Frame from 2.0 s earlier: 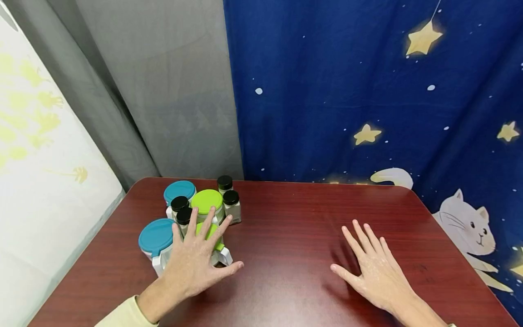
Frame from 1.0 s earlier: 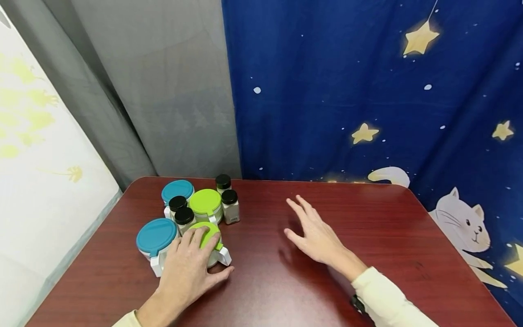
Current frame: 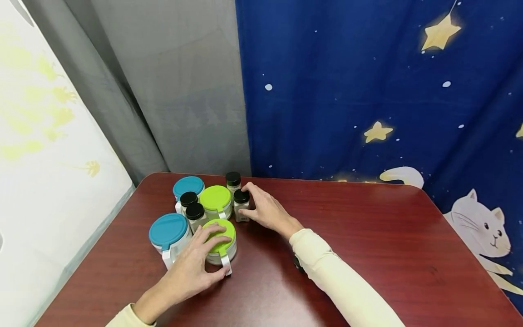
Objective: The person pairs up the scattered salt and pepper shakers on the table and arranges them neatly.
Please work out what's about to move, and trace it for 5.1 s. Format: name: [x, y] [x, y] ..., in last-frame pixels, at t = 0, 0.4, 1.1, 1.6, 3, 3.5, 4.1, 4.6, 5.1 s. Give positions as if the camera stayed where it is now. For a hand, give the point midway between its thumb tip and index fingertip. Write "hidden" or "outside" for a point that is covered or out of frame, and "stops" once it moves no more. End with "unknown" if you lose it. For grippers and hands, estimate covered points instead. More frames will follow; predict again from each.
green-lidded seasoning pot: [219, 241] [219, 241] [226, 242] [227, 244] [248, 240] [251, 241] [257, 235] [262, 231] [268, 228]
black-capped shaker with white contents: [242, 205] [250, 224] [255, 237] [256, 237] [277, 233] [279, 234] [286, 230] [290, 228] [296, 226]
left hand: [225, 255] [219, 249] [220, 248] [223, 250] [244, 246] [246, 246] [251, 240] [256, 237] [263, 233]
right hand: [235, 202] [244, 221] [249, 234] [249, 234] [270, 230] [273, 232] [279, 228] [284, 226] [291, 222]

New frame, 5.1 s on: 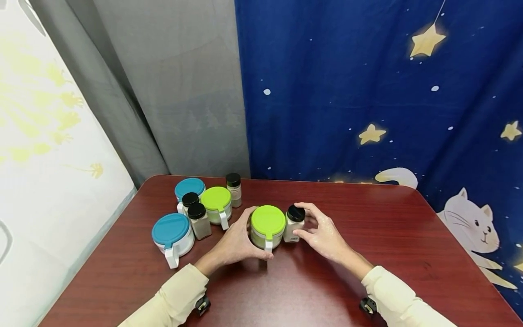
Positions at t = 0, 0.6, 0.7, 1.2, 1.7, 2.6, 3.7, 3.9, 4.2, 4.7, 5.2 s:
green-lidded seasoning pot: [267, 227] [286, 220] [287, 221] [294, 219] [305, 214] [329, 214] [340, 211] stops
black-capped shaker with white contents: [294, 223] [312, 219] [313, 219] [319, 220] [330, 216] [353, 215] [364, 212] stops
left hand: [262, 231] [280, 224] [282, 224] [289, 222] [302, 218] [325, 218] [337, 217] [338, 215] [339, 214] [339, 216] [328, 214]
right hand: [289, 220] [307, 214] [308, 214] [314, 215] [326, 212] [349, 211] [361, 209] [362, 208] [363, 207] [364, 206] [370, 205]

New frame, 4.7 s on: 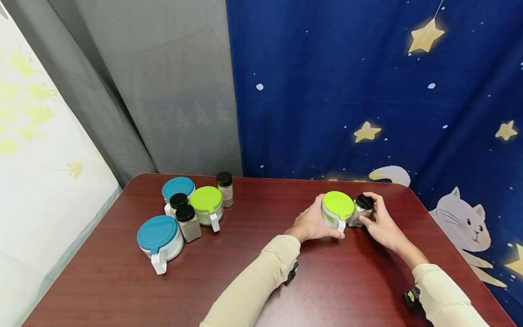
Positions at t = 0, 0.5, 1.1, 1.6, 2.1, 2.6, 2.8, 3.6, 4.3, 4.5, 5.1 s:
blue-lidded seasoning pot: [159, 238] [159, 238] [159, 238] [159, 238] [159, 238] [159, 238] [159, 238] [162, 241] [166, 244] [167, 244] [171, 247]
black-capped shaker with beige contents: [188, 223] [188, 223] [188, 223] [188, 223] [188, 223] [188, 223] [188, 223] [189, 222] [197, 237] [196, 238] [202, 241]
left hand: [333, 216] [322, 214] [296, 217] [270, 250] [214, 266] [141, 223] [147, 229] [158, 245] [160, 249] [157, 247] [165, 251]
right hand: [359, 206] [365, 205] [360, 204] [338, 237] [294, 277] [246, 266] [232, 256] [190, 219] [188, 233] [188, 236] [192, 237]

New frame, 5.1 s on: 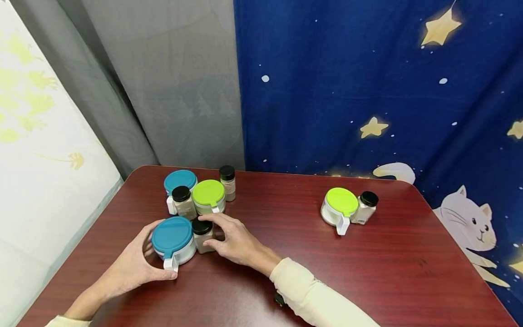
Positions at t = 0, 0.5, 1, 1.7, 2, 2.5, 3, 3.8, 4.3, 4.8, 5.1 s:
blue-lidded seasoning pot: [173, 241] [179, 245] [182, 246] [191, 248] [195, 249] [201, 250] [205, 251] [213, 248] [221, 236] [228, 233] [232, 233]
black-capped shaker with beige contents: [204, 235] [209, 240] [213, 241] [221, 241] [225, 243] [231, 244] [235, 245] [244, 243] [250, 232] [258, 230] [261, 230]
left hand: [167, 245] [172, 250] [175, 250] [184, 251] [188, 253] [194, 253] [198, 254] [205, 251] [214, 241] [220, 236] [222, 236]
right hand: [195, 232] [200, 236] [203, 236] [211, 238] [215, 240] [222, 241] [226, 243] [236, 240] [242, 230] [251, 228] [254, 228]

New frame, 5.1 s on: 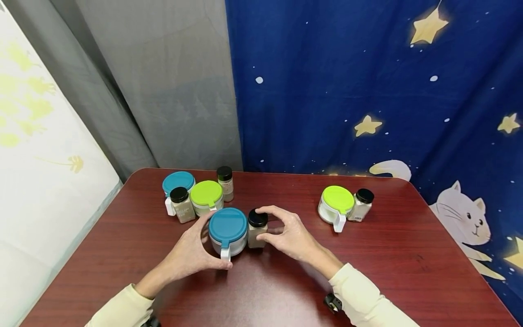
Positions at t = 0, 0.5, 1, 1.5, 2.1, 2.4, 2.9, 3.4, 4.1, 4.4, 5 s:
blue-lidded seasoning pot: [229, 232] [231, 232] [230, 234] [231, 234] [234, 232] [236, 234] [237, 232] [240, 231] [245, 230] [247, 229] [255, 227]
black-capped shaker with beige contents: [257, 228] [260, 229] [260, 230] [261, 232] [264, 230] [265, 229] [266, 228] [269, 228] [273, 227] [276, 226] [284, 224]
left hand: [220, 235] [222, 236] [221, 237] [223, 237] [226, 237] [227, 237] [230, 236] [233, 235] [238, 234] [241, 233] [249, 229]
right hand: [250, 226] [253, 226] [252, 228] [255, 228] [257, 227] [259, 227] [258, 225] [262, 224] [267, 224] [270, 223] [278, 221]

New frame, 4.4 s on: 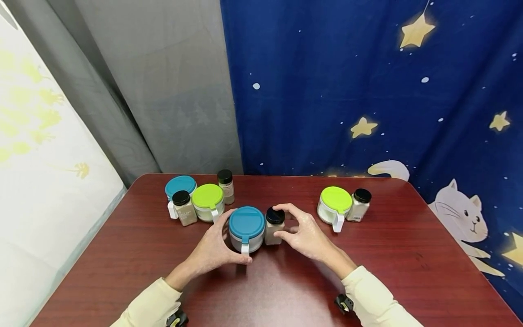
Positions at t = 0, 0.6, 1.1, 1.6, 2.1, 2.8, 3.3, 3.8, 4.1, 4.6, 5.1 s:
blue-lidded seasoning pot: [247, 229] [255, 227] [259, 224] [264, 217] [269, 216] [272, 210] [273, 205] stops
black-capped shaker with beige contents: [275, 225] [283, 223] [286, 223] [290, 218] [294, 213] [296, 208] stops
left hand: [241, 233] [248, 229] [253, 227] [259, 221] [262, 219] [266, 213] [268, 208] [268, 208] [268, 208] [263, 208] [244, 190]
right hand: [268, 222] [276, 221] [281, 219] [285, 215] [288, 210] [291, 205] [292, 200] [292, 200] [291, 200] [291, 197] [279, 194]

